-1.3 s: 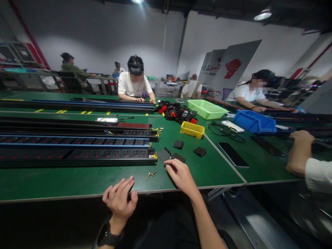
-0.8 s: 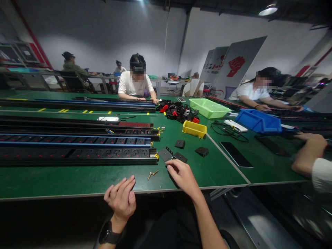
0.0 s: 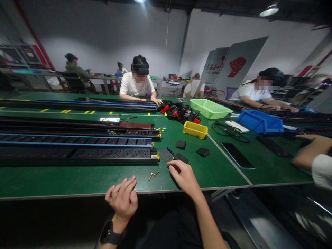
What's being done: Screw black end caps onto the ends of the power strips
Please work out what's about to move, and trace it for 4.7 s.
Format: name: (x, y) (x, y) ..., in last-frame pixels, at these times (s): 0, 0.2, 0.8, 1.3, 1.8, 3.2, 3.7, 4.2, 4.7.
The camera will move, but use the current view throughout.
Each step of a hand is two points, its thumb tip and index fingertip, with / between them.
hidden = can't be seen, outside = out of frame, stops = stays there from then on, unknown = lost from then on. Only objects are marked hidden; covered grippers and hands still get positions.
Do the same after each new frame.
right hand: (171, 167)/(167, 166) (171, 166)/(167, 166) (156, 148)/(156, 147) (155, 149)/(154, 148) (155, 151)/(152, 150) (156, 151)/(152, 150) (156, 154)/(152, 152) (157, 153)/(153, 150) (166, 145)/(163, 142)

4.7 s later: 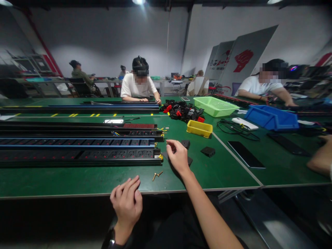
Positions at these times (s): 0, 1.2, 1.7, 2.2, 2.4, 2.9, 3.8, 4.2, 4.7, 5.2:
left hand: (137, 190)/(141, 182) (160, 155)/(158, 156) (156, 150)/(153, 151) (158, 150)/(155, 152) (157, 150)/(154, 152) (157, 152)/(155, 153) (159, 154)/(156, 152) stops
right hand: (169, 145)/(166, 142) (165, 156)/(162, 148) (166, 156)/(165, 148) (165, 157)/(163, 152) (165, 157)/(163, 152) (164, 157)/(162, 155) (163, 156)/(162, 149) stops

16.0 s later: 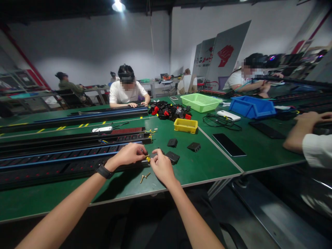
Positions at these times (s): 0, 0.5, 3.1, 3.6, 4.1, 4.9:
right hand: (153, 159)/(151, 154) (153, 160)/(151, 154) (153, 159)/(153, 154) (153, 159)/(153, 154) (155, 159)/(157, 154) (194, 160)/(195, 160)

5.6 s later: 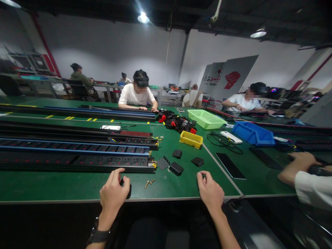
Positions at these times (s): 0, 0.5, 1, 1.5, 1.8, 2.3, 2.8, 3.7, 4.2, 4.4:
left hand: (123, 176)/(123, 170) (124, 176)/(125, 172) (143, 167)/(141, 167) (159, 165)/(152, 161) (151, 159)/(150, 161) (149, 161)/(152, 164) (151, 163)/(153, 165) (152, 162)/(153, 163) (151, 161)/(154, 161) (152, 162)/(154, 165)
right hand: (200, 174)/(200, 176) (200, 174)/(200, 174) (200, 175)/(200, 171) (180, 163)/(178, 159) (161, 162)/(159, 160) (157, 164)/(157, 161) stops

